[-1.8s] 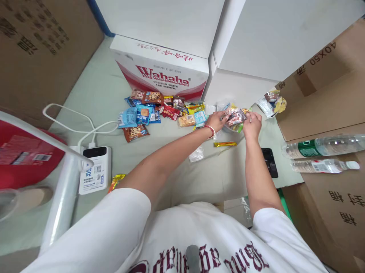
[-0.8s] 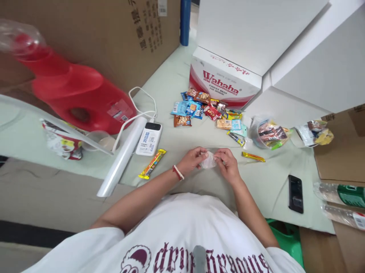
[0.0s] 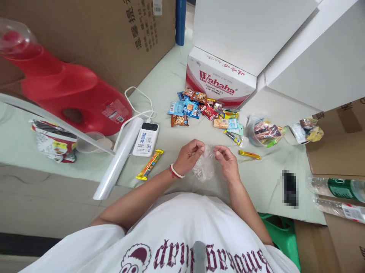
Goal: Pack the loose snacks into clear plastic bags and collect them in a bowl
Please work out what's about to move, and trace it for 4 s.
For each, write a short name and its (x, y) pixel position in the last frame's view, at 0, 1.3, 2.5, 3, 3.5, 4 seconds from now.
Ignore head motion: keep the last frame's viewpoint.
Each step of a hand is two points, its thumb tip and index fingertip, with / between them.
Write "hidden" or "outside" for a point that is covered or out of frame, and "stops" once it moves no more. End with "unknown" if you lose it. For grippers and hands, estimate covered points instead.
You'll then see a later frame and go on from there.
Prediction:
clear plastic bag: (205, 164) (228, 148) (210, 149) (211, 153) (213, 155) (210, 161)
left hand: (206, 147)/(204, 151) (176, 164)/(178, 168) unknown
right hand: (217, 152)/(216, 149) (234, 177)/(229, 174) (230, 149)/(229, 150) (230, 153)/(230, 154) (232, 156)/(235, 150) (225, 127)/(222, 119)

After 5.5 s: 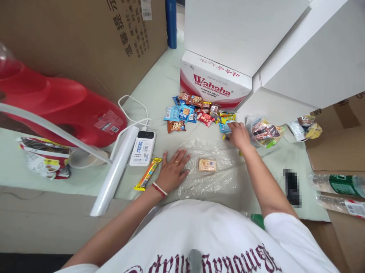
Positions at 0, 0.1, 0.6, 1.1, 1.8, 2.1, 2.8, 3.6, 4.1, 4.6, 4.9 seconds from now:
clear plastic bag: (210, 168) (210, 168) (210, 168) (205, 171) (209, 158) (207, 160) (216, 163) (217, 165) (298, 117) (268, 122) hidden
pale orange cracker packet: (207, 165) (207, 165) (207, 165) hidden hidden hidden hidden hidden (292, 118) (267, 120) hidden
light blue biscuit packet: (226, 127) (225, 127) (212, 159) (209, 166) (209, 166) (209, 166) (210, 160) (216, 164) (308, 115) hidden hidden
left hand: (187, 170)/(191, 155) (186, 169)/(191, 156) (182, 169)/(187, 157) (179, 190)/(186, 187) (188, 155)/(182, 146) (188, 154)/(183, 148) (200, 158)/(203, 160) (212, 162)/(208, 162) (205, 163)/(202, 163) (197, 167)/(193, 168) (198, 166)/(194, 167)
right hand: (229, 135)/(225, 127) (230, 131)/(225, 124) (217, 154)/(210, 151) (219, 194)/(216, 184) (223, 153)/(222, 151) (206, 145)/(204, 139) (207, 173)/(199, 172) (209, 170)/(208, 159) (308, 113)/(310, 105) (276, 119)/(274, 117) (257, 138)/(264, 119)

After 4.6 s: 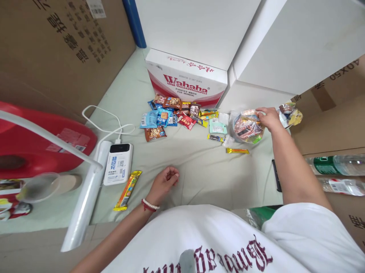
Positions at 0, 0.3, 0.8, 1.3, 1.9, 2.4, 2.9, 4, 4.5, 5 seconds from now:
clear bowl of snacks: (247, 127) (246, 126) (252, 126) (248, 126) (262, 121) (265, 121) stops
clear plastic bag: (229, 141) (229, 141) (229, 141) (229, 141) (229, 141) (229, 141) (195, 163) (194, 172) (178, 181) (185, 174)
left hand: (181, 174)/(178, 175) (182, 173)/(179, 174) (182, 175)/(180, 174) (182, 176)/(180, 176) (182, 177)/(181, 177) (178, 180)/(177, 180) (194, 168)/(192, 170) (179, 171)/(177, 174) (164, 182)/(159, 186) (172, 177)/(168, 181)
right hand: (258, 111)/(256, 109) (241, 133)/(247, 112) (253, 133)/(262, 112) (240, 137)/(254, 115) (249, 126)/(267, 109) (240, 135)/(236, 132) (194, 168)/(199, 169) (230, 160)/(230, 161) (281, 118)/(279, 116) (304, 127)/(298, 122)

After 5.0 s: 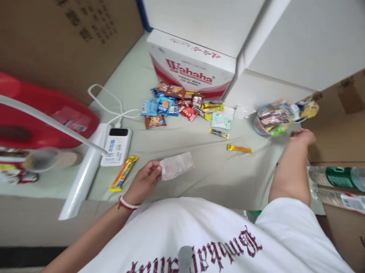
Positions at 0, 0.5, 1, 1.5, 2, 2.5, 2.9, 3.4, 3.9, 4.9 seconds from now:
clear plastic bag: (177, 165) (180, 162) (178, 156) (183, 155) (189, 155) (210, 147) (203, 149) (201, 156) (190, 148) (194, 159)
left hand: (162, 167)/(160, 170) (171, 168)/(171, 170) (172, 160)/(171, 163) (155, 158)/(153, 161) (157, 157)/(154, 157) (188, 158)/(187, 161) (186, 157)/(187, 149) (192, 151)/(191, 152) (178, 142)/(178, 145) (179, 164)/(174, 165)
right hand: (318, 130)/(311, 123) (179, 170)/(179, 164) (182, 165)/(178, 161) (199, 154)/(203, 153) (207, 152)/(211, 150) (217, 144)/(222, 145) (210, 142)/(216, 143) (215, 146)/(218, 146) (192, 151)/(196, 146) (209, 148)/(214, 148)

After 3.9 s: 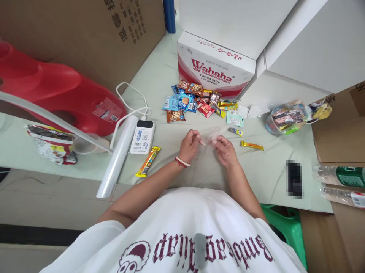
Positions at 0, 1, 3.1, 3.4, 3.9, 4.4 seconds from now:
clear plastic bag: (208, 142) (210, 153) (207, 141) (216, 146) (214, 154) (208, 137)
left hand: (202, 134)/(199, 137) (201, 154)/(194, 156) (186, 133)/(182, 134) (202, 150)/(207, 152) (197, 152)/(206, 149) (199, 144)/(202, 135)
right hand: (214, 143)/(216, 139) (227, 142)/(231, 143) (230, 143)/(233, 144) (228, 145)/(230, 145) (224, 150)/(223, 144) (224, 138)/(226, 137)

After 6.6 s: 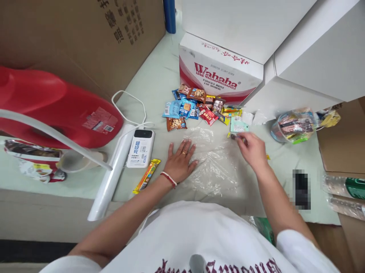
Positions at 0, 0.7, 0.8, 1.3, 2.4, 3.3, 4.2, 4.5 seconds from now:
clear plastic bag: (211, 162) (211, 162) (211, 162) (211, 162) (211, 172) (211, 159) (221, 159) (213, 157)
brown snack packet: (197, 95) (204, 99) (204, 99) (221, 111) (213, 161) (213, 161) (213, 161) (209, 160)
left hand: (196, 161)/(197, 146) (198, 160)/(196, 145) (197, 160)/(197, 145) (199, 162)/(196, 144) (183, 187)/(194, 173) (190, 154)/(188, 154) (205, 159)/(211, 155) (201, 148)/(197, 138)
right hand: (238, 138)/(236, 136) (206, 112)/(209, 98) (205, 112)/(207, 98) (215, 122)/(218, 113) (226, 193)/(222, 191) (231, 159)/(234, 164) (209, 134)/(210, 138) (208, 147)/(207, 147)

